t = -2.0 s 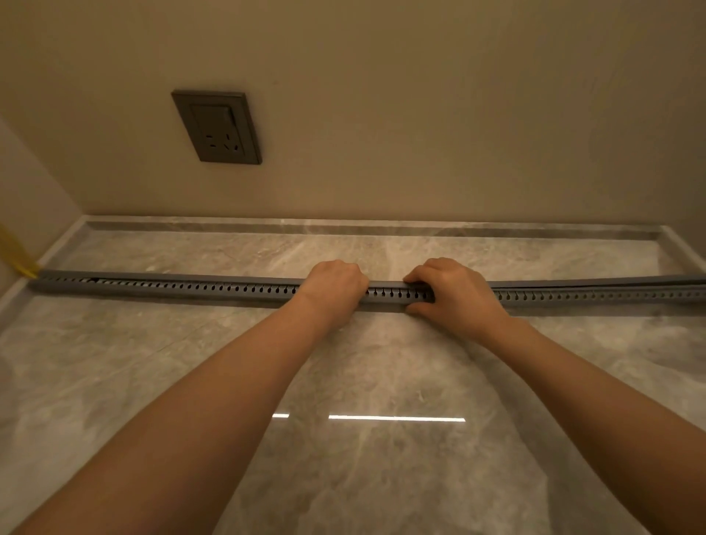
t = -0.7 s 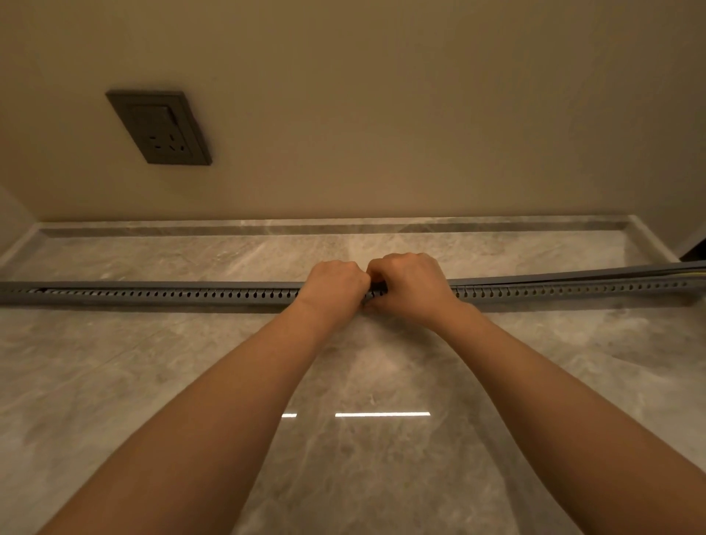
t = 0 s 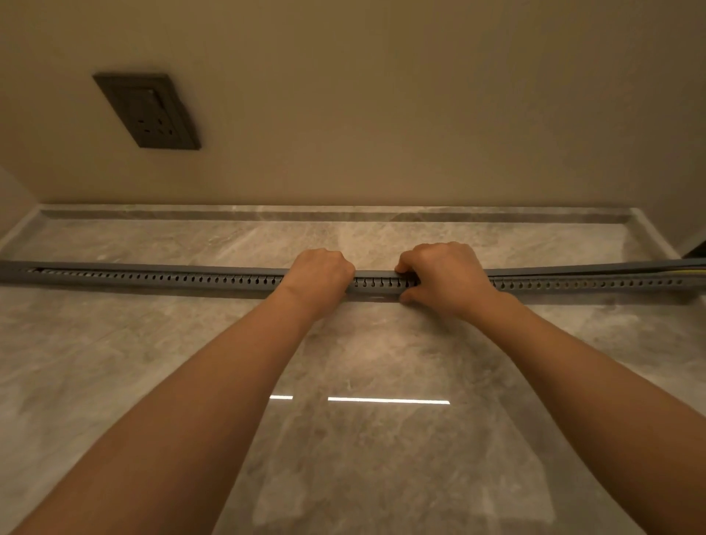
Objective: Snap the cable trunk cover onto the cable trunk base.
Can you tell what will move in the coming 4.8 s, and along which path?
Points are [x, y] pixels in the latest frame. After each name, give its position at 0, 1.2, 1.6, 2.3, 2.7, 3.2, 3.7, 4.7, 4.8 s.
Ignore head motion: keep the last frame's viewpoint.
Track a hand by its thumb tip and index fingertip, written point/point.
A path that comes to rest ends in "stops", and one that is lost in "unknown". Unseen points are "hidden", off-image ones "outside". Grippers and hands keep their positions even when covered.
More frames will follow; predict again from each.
gray cable trunk cover: [364, 274] [372, 269] [396, 269] [388, 270] [384, 270] [394, 270] stops
gray slotted cable trunk base: [364, 286] [372, 281] [397, 281] [389, 282] [385, 283] [394, 282] stops
left hand: [341, 274]/[337, 272] [388, 270]/[387, 270] [389, 270]/[387, 266] [380, 272]/[381, 273] [380, 274]/[380, 278] [437, 274]/[425, 268] [445, 273]/[425, 269] [443, 276]/[431, 263] [440, 277]/[428, 265]
right hand: [394, 287]/[393, 262] [402, 277]/[409, 274] [396, 281]/[400, 271] [434, 285]/[433, 262] [433, 286]/[432, 262] [436, 281]/[439, 265] [439, 277]/[443, 263] [439, 267]/[443, 264] [438, 266]/[442, 264]

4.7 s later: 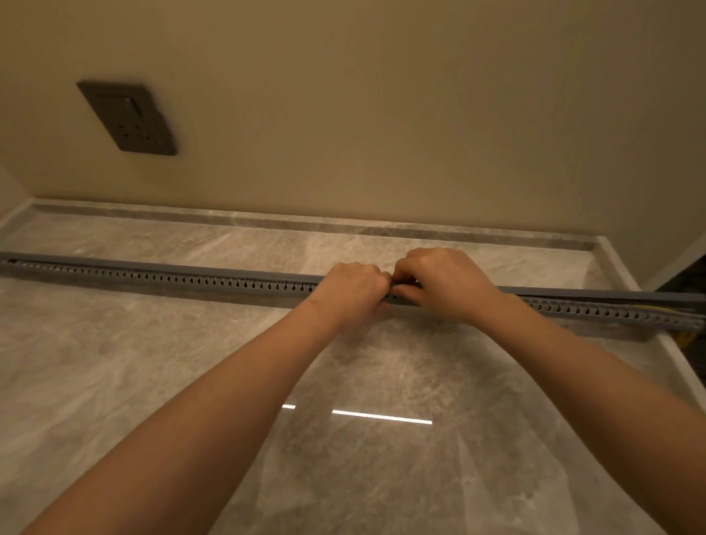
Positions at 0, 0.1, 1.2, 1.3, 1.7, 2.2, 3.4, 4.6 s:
gray cable trunk cover: [353, 280] [353, 281] [347, 282] [347, 282] [346, 285] [331, 285] [324, 278] [325, 285]
gray slotted cable trunk base: [353, 291] [353, 292] [347, 294] [347, 294] [343, 296] [331, 296] [323, 290] [324, 298]
left hand: [396, 290]/[387, 277] [393, 291]/[384, 279] [397, 298]/[381, 287] [395, 294]/[384, 285] [399, 287]/[398, 283] [401, 294]/[398, 288] [406, 307]/[399, 305] [443, 298]/[433, 303]
right hand: [389, 281]/[396, 279] [389, 280]/[395, 278] [406, 298]/[414, 284] [407, 297]/[412, 283] [409, 294]/[415, 287] [432, 313]/[430, 287] [454, 299]/[452, 278] [445, 297]/[472, 324]

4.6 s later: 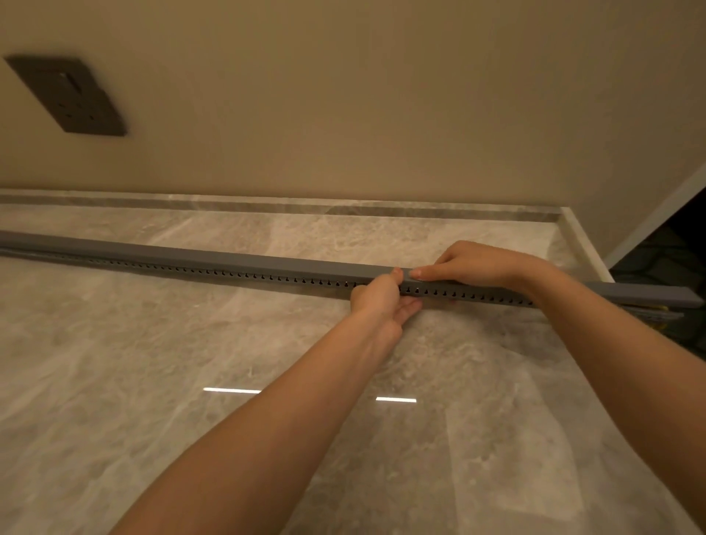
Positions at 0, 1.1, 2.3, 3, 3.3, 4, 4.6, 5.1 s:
gray cable trunk cover: [287, 265] [287, 261] [278, 252] [272, 250] [278, 252] [326, 257] [314, 257] [308, 258]
gray slotted cable trunk base: [287, 278] [286, 275] [277, 263] [270, 261] [277, 264] [327, 269] [314, 269] [308, 269]
left hand: [405, 273]/[399, 279] [412, 272]/[406, 284] [450, 285]/[452, 265] [455, 283]/[450, 265] [455, 284]/[450, 264] [484, 318]/[486, 274] [479, 282]/[483, 270] [488, 286]/[485, 269]
right hand: [406, 272]/[436, 298] [417, 284]/[424, 275] [467, 297]/[461, 270] [507, 300]/[508, 273] [505, 297]/[508, 273] [507, 300]/[516, 280] [522, 298]/[519, 275] [535, 300]/[540, 278]

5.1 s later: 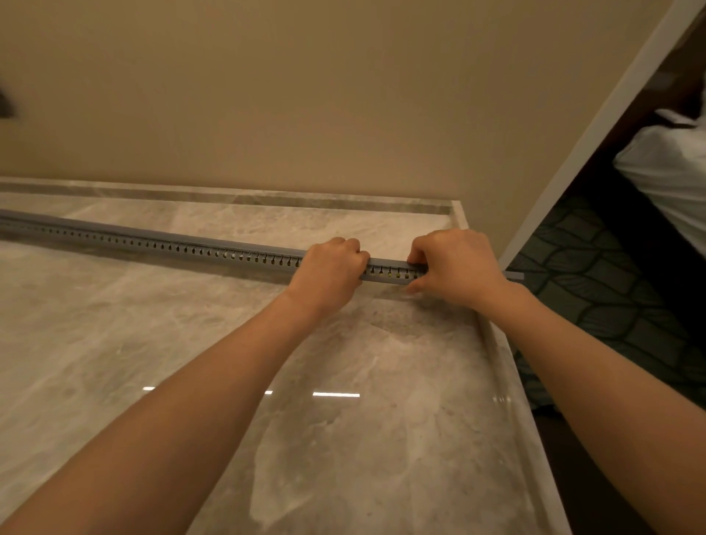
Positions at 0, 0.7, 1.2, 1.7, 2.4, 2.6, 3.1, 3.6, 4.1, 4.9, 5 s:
gray cable trunk cover: [176, 237] [179, 234] [175, 232] [177, 233] [180, 230] [187, 230] [193, 232] [198, 233] [209, 233] [218, 243] [223, 240]
gray slotted cable trunk base: [176, 248] [179, 245] [175, 243] [176, 243] [179, 241] [186, 242] [192, 243] [197, 244] [207, 244] [216, 254] [221, 251]
left hand: [362, 269]/[363, 253] [401, 270]/[398, 253] [408, 264]/[396, 256] [404, 265]/[395, 260] [430, 269]/[413, 263] [442, 270]/[435, 261] [443, 269]/[433, 264] [441, 271]/[432, 268] [472, 279]/[459, 270] [466, 273]/[453, 273] [466, 269]/[454, 276]
right hand: [402, 280]/[409, 260] [400, 279]/[411, 261] [408, 275]/[410, 259] [444, 278]/[444, 262] [442, 280]/[445, 264] [444, 280]/[455, 268] [459, 287]/[460, 265] [491, 295]/[492, 272] [490, 294]/[490, 273] [477, 238]/[481, 264] [477, 237]/[479, 264]

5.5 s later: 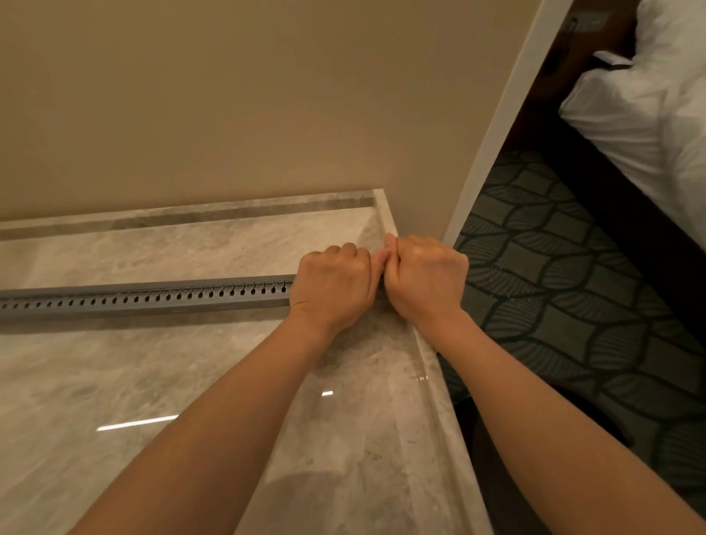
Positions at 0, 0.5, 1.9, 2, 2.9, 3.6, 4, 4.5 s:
gray cable trunk cover: [66, 291] [67, 280] [46, 295] [57, 295] [79, 265] [56, 251] [42, 241] [42, 241]
gray slotted cable trunk base: [66, 306] [67, 296] [48, 310] [59, 311] [81, 277] [62, 264] [52, 252] [52, 252]
left hand: [374, 245]/[352, 279] [370, 239]/[349, 275] [294, 303]/[280, 274] [289, 308]/[274, 280] [234, 235]/[222, 224] [193, 228]/[187, 207] outside unknown
right hand: [398, 234]/[400, 262] [397, 227]/[400, 260] [281, 312]/[296, 283] [279, 312]/[298, 281] [296, 235]/[303, 209] [287, 223]/[278, 193] [49, 289]/[41, 251] outside

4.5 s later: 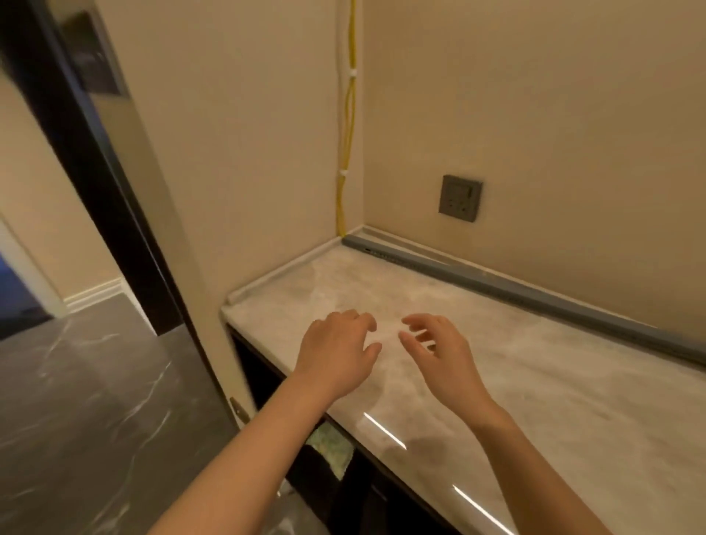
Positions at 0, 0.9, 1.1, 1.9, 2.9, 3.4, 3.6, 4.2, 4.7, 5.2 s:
gray cable trunk cover: [513, 290] [513, 290] [487, 304] [545, 316] [511, 300] [526, 311] [527, 312] [532, 314] [521, 305] [541, 303]
gray slotted cable trunk base: [513, 299] [513, 299] [486, 313] [542, 326] [508, 312] [522, 323] [524, 323] [528, 326] [518, 316] [537, 316]
pair of yellow cables: [341, 193] [341, 193] [341, 193] [347, 189] [352, 196] [349, 197] [354, 194] [361, 195] [356, 190] [356, 190]
left hand: [384, 335]/[379, 318] [321, 258]/[327, 250] [336, 234]/[346, 222] [362, 211]/[364, 216] [362, 228]/[363, 217] [358, 213]/[359, 221] [363, 210]/[363, 219] [365, 216]/[362, 226] [376, 224]/[375, 218] [368, 233]/[368, 216]
right hand: [398, 332]/[397, 319] [354, 253]/[357, 247] [361, 248]/[369, 238] [391, 233]/[404, 230] [376, 223]/[384, 223] [386, 232]/[392, 224] [389, 233]/[395, 226] [389, 233]/[394, 226] [381, 228]/[388, 224] [378, 238]/[380, 223]

